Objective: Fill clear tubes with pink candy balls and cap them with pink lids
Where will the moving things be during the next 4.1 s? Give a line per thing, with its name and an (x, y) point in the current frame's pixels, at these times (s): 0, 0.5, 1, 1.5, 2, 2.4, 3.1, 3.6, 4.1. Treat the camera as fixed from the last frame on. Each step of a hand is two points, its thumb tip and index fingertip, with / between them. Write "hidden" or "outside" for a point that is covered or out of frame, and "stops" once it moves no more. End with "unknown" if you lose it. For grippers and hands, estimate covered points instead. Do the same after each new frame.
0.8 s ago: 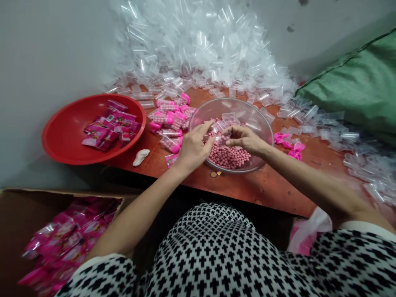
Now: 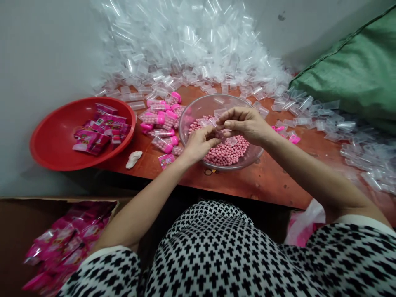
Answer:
clear plastic tube: (222, 131) (219, 135) (221, 134) (218, 135) (219, 137) (221, 138) (220, 142) (226, 135) (218, 134)
pink flip lid: hidden hidden hidden hidden (278, 142) (231, 136) (229, 140) (238, 132) (229, 139)
left hand: (222, 142)/(223, 137) (228, 135)/(220, 132) (228, 131)/(222, 127) (220, 128)/(221, 129) (218, 136)/(226, 132) (231, 145)/(231, 144) (228, 143)/(231, 143) (235, 138)/(238, 133) (224, 131)/(220, 144)
right hand: (224, 123)/(224, 119) (287, 131)/(288, 131) (274, 151)/(275, 151) (280, 159)/(270, 156) (273, 148)/(274, 143) (231, 141)/(228, 135) (230, 146)/(227, 139) (246, 122)/(237, 128) (214, 120)/(221, 127)

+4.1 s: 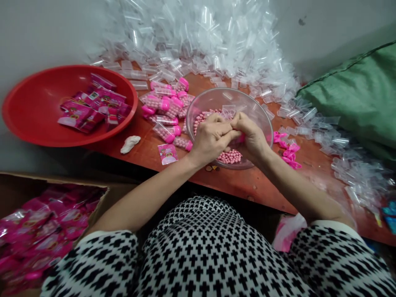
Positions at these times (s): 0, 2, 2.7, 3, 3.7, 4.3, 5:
clear plastic tube: hidden hidden (219, 126) (229, 128) (243, 141) (258, 181) (244, 177)
left hand: (237, 130)/(231, 142) (204, 126)/(208, 113) (216, 134)/(219, 119) (233, 136)/(232, 131) (250, 142)/(246, 136) (260, 183)/(262, 180) (246, 178)/(251, 176)

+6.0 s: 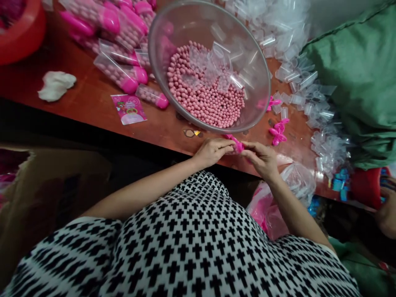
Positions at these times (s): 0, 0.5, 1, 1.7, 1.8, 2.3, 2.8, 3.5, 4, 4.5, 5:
clear plastic tube: (230, 148) (231, 153) (225, 160) outside outside outside outside hidden hidden hidden hidden
pink flip lid: (238, 147) (242, 155) (235, 162) hidden hidden hidden hidden hidden hidden hidden hidden
clear plastic tube: hidden hidden hidden (226, 79) (221, 78) (193, 88) (209, 76) (221, 83) (211, 139) (210, 145) (215, 146)
pink flip lid: (230, 138) (230, 138) (230, 138) (230, 138) (230, 138) (230, 138) (230, 138) (230, 138) (230, 138) (234, 140) (235, 145)
left hand: (233, 148)/(238, 147) (232, 154)/(238, 152) (228, 159)/(234, 159) outside (130, 23)/outside (154, 68)/(154, 44) (210, 81)/(216, 79) (213, 89)/(224, 74) (211, 145)/(216, 127) (212, 147)/(215, 141) (219, 148)/(223, 144)
right hand: (242, 151)/(241, 146) (261, 152)/(241, 148) (237, 159)/(234, 157) (224, 86)/(232, 83) (219, 83)/(230, 81) (203, 110)/(198, 108) (215, 87)/(206, 78) (225, 89)/(225, 91) (230, 144)/(228, 139) (238, 139)/(234, 135) (234, 147)/(230, 144)

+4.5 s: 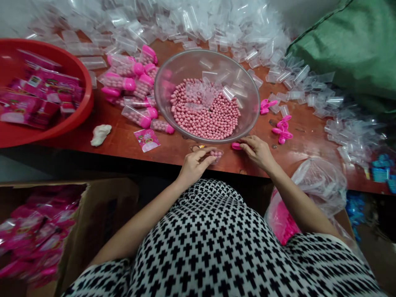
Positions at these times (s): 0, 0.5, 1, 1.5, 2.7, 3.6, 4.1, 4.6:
clear plastic tube: (213, 155) (218, 155) (219, 157) (221, 158) (220, 165) (226, 167) (225, 163) (222, 156)
pink flip lid: (236, 146) (236, 150) (226, 155) (227, 157) (223, 164) (226, 166) (225, 160) (225, 151)
left hand: (215, 156)/(218, 151) (221, 156)/(225, 152) (224, 158)/(228, 153) (225, 160)/(228, 154) (222, 164)/(228, 162) (226, 166)/(232, 164) (226, 163)/(230, 163) (226, 155)/(230, 153)
right hand: (240, 144)/(236, 141) (237, 153)/(234, 151) (230, 159)/(226, 152) (231, 160)/(229, 155) (228, 167)/(233, 169) (228, 171)/(235, 169) (228, 164)/(229, 159) (220, 164)/(226, 146)

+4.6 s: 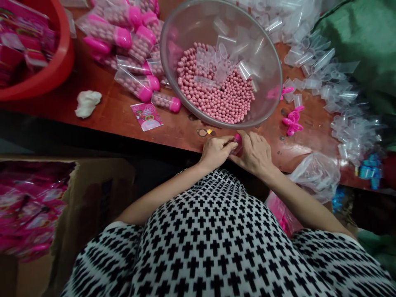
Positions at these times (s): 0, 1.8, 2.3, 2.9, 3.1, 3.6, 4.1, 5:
clear bowl of pink candy balls: (221, 64) (221, 64) (221, 64) (231, 74) (232, 77) (243, 88) stops
clear plastic tube: (231, 144) (119, 5) hidden hidden hidden hidden hidden hidden
pink flip lid: (238, 138) outside hidden hidden hidden hidden hidden hidden
clear plastic tube: hidden hidden (206, 77) (230, 83) (218, 101) (218, 83) (251, 68) (247, 81)
left hand: (236, 143)/(239, 141) (137, 23)/outside (196, 87)/(198, 66) (196, 82)/(198, 60) (180, 84)/(174, 53) (192, 88)/(190, 61) (251, 81)/(245, 74) (258, 84)/(248, 75)
right hand: (228, 152)/(236, 132) (224, 93)/(216, 89) (208, 84)/(202, 79) (235, 92)/(230, 93) (224, 102)/(224, 106) (218, 95)/(219, 87) (249, 91)/(249, 74) (302, 110)/(295, 108)

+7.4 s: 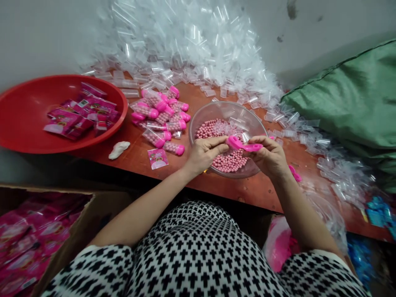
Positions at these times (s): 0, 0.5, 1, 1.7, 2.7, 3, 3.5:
clear plastic tube: (224, 145) (229, 154) (173, 98) hidden hidden hidden hidden
pink flip lid: (239, 144) (239, 153) (183, 94) hidden hidden hidden hidden
clear plastic tube: hidden hidden (232, 121) (223, 148) (225, 151) (209, 149) (222, 132)
left hand: (231, 147)/(235, 139) (233, 154)/(240, 150) (184, 99)/(179, 89) (206, 139)/(211, 130) (202, 132)/(205, 124) (197, 135)/(202, 127) (219, 139)/(222, 135)
right hand: (255, 149)/(249, 141) (238, 148)/(233, 154) (228, 124)/(233, 118) (227, 149)/(230, 150) (224, 152)/(228, 154) (209, 154)/(208, 154) (223, 144)/(223, 136)

